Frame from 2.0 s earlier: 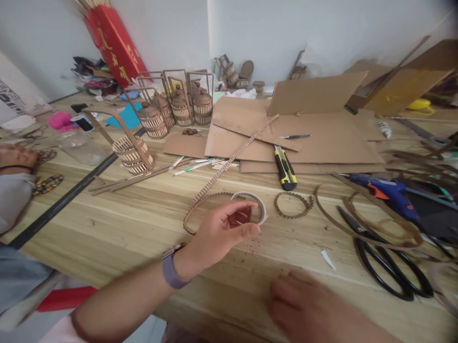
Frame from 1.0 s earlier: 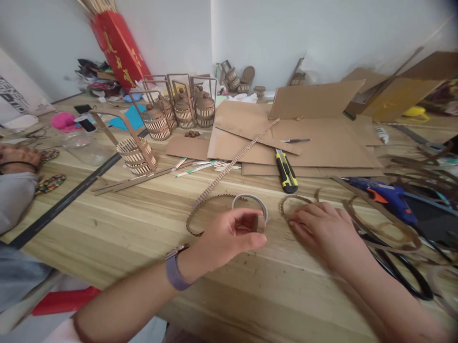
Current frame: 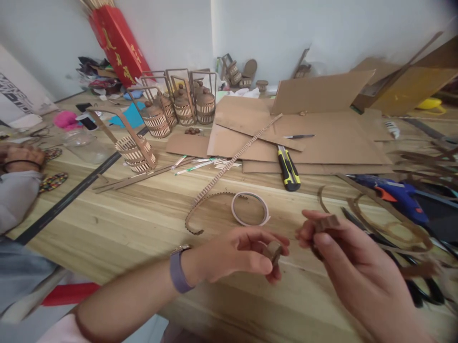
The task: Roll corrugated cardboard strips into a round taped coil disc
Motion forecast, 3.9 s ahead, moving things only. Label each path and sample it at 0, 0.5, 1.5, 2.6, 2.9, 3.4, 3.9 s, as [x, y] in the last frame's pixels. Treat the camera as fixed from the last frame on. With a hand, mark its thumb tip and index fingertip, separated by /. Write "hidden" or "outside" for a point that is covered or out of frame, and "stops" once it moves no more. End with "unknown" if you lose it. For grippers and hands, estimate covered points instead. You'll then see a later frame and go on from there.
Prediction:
rolled cardboard coil disc: [273, 252] [264, 247] [261, 252] [270, 251] [272, 252] [277, 256] [278, 263]
corrugated cardboard strip: [351, 234] [362, 263] [346, 253] [365, 272] [355, 263] [354, 253] [353, 248]
left hand: [282, 271]/[290, 257] [265, 254]/[274, 258] [277, 259]/[272, 267] [297, 282]/[270, 240] [290, 284]/[278, 246] [284, 281]/[283, 246] [290, 291]/[286, 257]
right hand: [307, 233]/[292, 230] [286, 254]/[270, 241] [277, 262]/[260, 249] [298, 268]/[276, 257] [296, 273]/[274, 258] [302, 267]/[273, 261] [306, 267]/[278, 261]

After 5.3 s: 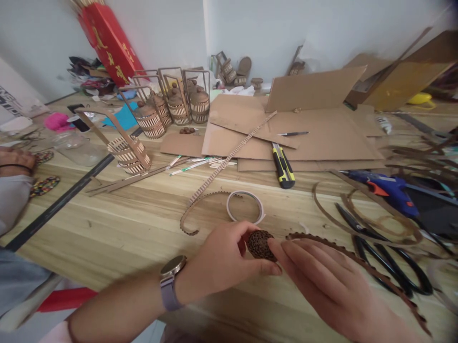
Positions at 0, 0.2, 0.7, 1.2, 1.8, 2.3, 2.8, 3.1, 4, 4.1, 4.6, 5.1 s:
rolled cardboard coil disc: [261, 246] [260, 251] [259, 247] [243, 214] [252, 260] [254, 253] [250, 241] [255, 247] [262, 255] [262, 255] [257, 236] [260, 243]
corrugated cardboard strip: [351, 254] [346, 252] [310, 235] [287, 263] [279, 307] [282, 305] [279, 298] [282, 305] [293, 314] [294, 314] [287, 293] [288, 299]
white double-sided tape roll: [245, 208] [245, 208] [245, 208] [246, 207] [251, 218] [253, 213] [243, 204] [248, 209] [255, 214] [255, 214] [244, 211] [241, 217]
small white piece of tape: hidden hidden hidden hidden hidden hidden hidden hidden hidden [286, 223] [289, 230] [280, 238]
left hand: [283, 272]/[265, 239] [283, 279]/[271, 250] [272, 264]/[277, 240] [254, 226]/[253, 204] [259, 287]/[266, 254] [264, 280]/[271, 242] [249, 253]/[263, 230] [255, 260]/[267, 236] [262, 271]/[276, 245] [263, 271]/[275, 242] [268, 256]/[268, 223] [275, 261]/[271, 241]
right hand: [299, 265]/[268, 247] [302, 271]/[268, 257] [291, 267]/[261, 257] [269, 226]/[257, 225] [274, 228]/[267, 231] [283, 223]/[282, 208] [297, 214]/[293, 209] [283, 221]/[276, 215] [285, 223]/[281, 228] [293, 217]/[293, 221] [296, 226]/[292, 227] [282, 240]/[280, 234]

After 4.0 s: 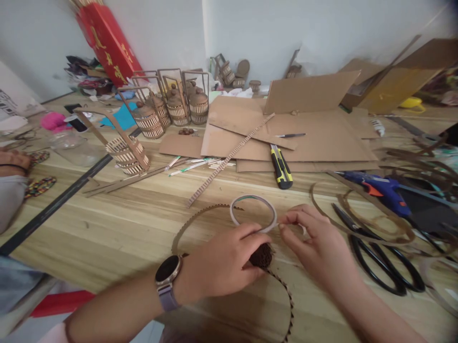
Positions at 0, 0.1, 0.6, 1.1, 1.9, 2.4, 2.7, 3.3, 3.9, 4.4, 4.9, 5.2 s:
rolled cardboard coil disc: [261, 255] [261, 255] [256, 236] [259, 243] [261, 247] [262, 250] [261, 250] [263, 254] [268, 254] [264, 249] [263, 247] [260, 243]
corrugated cardboard strip: [292, 313] [293, 313] [286, 292] [287, 298] [295, 306] [293, 306] [291, 305] [291, 309] [288, 311] [288, 308] [282, 311] [285, 300]
white double-sided tape roll: [253, 214] [253, 214] [243, 212] [240, 217] stops
small white piece of tape: hidden [284, 223] [287, 229] [278, 238] [277, 236] [275, 241] [274, 242] [274, 248] [274, 252] [273, 245] [271, 245] [269, 240]
left hand: [261, 271]/[275, 244] [262, 270]/[274, 242] [266, 255]/[266, 223] [274, 260]/[270, 241] [281, 266]/[272, 247] [276, 268]/[271, 248] [269, 265]/[271, 248] [264, 265]/[270, 251] [261, 256]/[260, 265] [267, 262]/[252, 254] [269, 262]/[266, 241] [266, 259]/[271, 229]
right hand: [283, 223]/[280, 228] [291, 217]/[291, 221] [294, 225]/[290, 227] [281, 239]/[278, 233] [272, 240]/[278, 237] [273, 245]/[280, 242] [270, 244]/[277, 241] [273, 238]/[276, 241] [273, 239]/[269, 221] [271, 245]/[265, 238] [264, 251]/[258, 232] [283, 238]/[272, 229]

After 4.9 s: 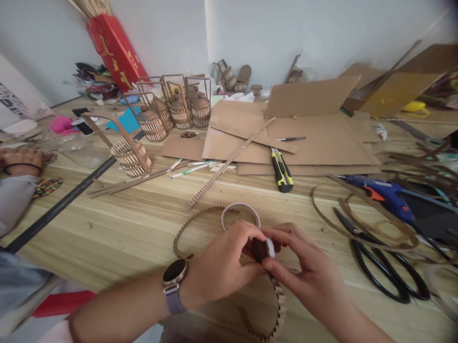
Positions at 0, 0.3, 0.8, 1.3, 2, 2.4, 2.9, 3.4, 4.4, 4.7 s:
corrugated cardboard strip: [281, 314] [284, 304] [291, 303] [290, 305] [289, 305] [290, 307] [292, 316] [289, 318] [285, 308] [284, 307]
small white piece of tape: [270, 248] [269, 243] [265, 239] [264, 240] [264, 239] [264, 239] [275, 240] [314, 215] [309, 219] [307, 220]
left hand: [268, 266]/[265, 244] [266, 262]/[271, 232] [268, 263]/[264, 230] [263, 262]/[264, 233] [263, 261]/[264, 232] [263, 260]/[263, 235] [264, 271]/[273, 229] [265, 272]/[274, 232] [265, 268]/[267, 227] [267, 266]/[266, 227]
right hand: [263, 253]/[257, 235] [281, 241]/[271, 232] [272, 247]/[266, 249] [272, 247]/[264, 248] [274, 244]/[267, 249] [274, 245]/[269, 253] [287, 235]/[286, 244] [327, 216]/[325, 213] unknown

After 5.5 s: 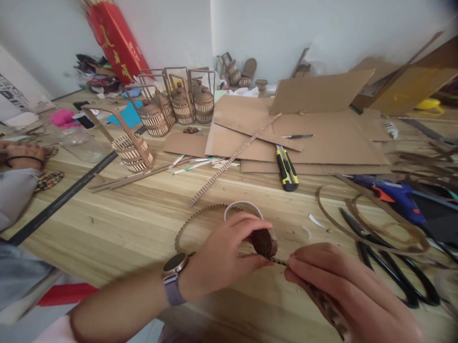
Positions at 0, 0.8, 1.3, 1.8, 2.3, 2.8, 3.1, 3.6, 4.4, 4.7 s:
rolled cardboard coil disc: [264, 242] [273, 259] [274, 253] [264, 238] [271, 243] [268, 247] [270, 238] stops
corrugated cardboard strip: [322, 303] [331, 295] [340, 250] [321, 241] [305, 231] [295, 224] [299, 221] [290, 229] [285, 239] [286, 239]
left hand: [275, 262]/[275, 229] [274, 268]/[285, 246] [264, 255]/[293, 231] [268, 249]/[269, 221] [261, 246]/[279, 228] [267, 254]/[274, 233] [265, 245]/[274, 219] [261, 246]/[276, 228] [266, 249]/[276, 231] [263, 246]/[274, 225]
right hand: [301, 281]/[285, 273] [290, 261]/[285, 260] [276, 253]/[277, 255] [275, 242]/[277, 257] [275, 245]/[276, 259] [273, 241]/[286, 264] [275, 236]/[285, 262] [270, 241]/[282, 266] [269, 246]/[273, 262] [267, 244]/[274, 263]

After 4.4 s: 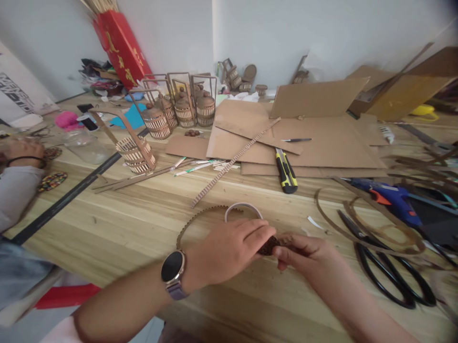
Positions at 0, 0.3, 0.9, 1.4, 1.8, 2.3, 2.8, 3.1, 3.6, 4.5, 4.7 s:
rolled cardboard coil disc: [268, 245] [269, 242] [271, 242] [245, 220] [248, 244] [258, 262] [260, 256] [260, 254] [260, 247] [278, 267] [280, 274]
corrugated cardboard strip: [285, 239] [285, 240] [280, 244] [264, 228] [262, 262] [270, 285] [273, 276] [272, 272] [271, 264] [292, 290] [296, 304]
white double-sided tape roll: [244, 219] [244, 219] [244, 219] [246, 221] [257, 223] [263, 222] [260, 214] [260, 212] [255, 207] [271, 217] [281, 221]
left hand: [266, 250]/[275, 232] [263, 246]/[274, 225] [263, 246]/[276, 227] [251, 229]/[262, 211] [258, 273]/[264, 241] [263, 289]/[274, 255] [261, 273]/[269, 243] [259, 266]/[267, 242] [260, 259]/[264, 240] [281, 285]/[285, 250] [287, 300]/[291, 260]
right hand: [269, 246]/[273, 262] [267, 244]/[274, 263] [263, 245]/[273, 267] [266, 236]/[255, 230] [276, 235]/[265, 233] [288, 230]/[287, 217] [294, 225]/[287, 213] [291, 230]/[290, 230] [300, 224]/[292, 215] [295, 229]/[292, 234] [317, 218]/[315, 224]

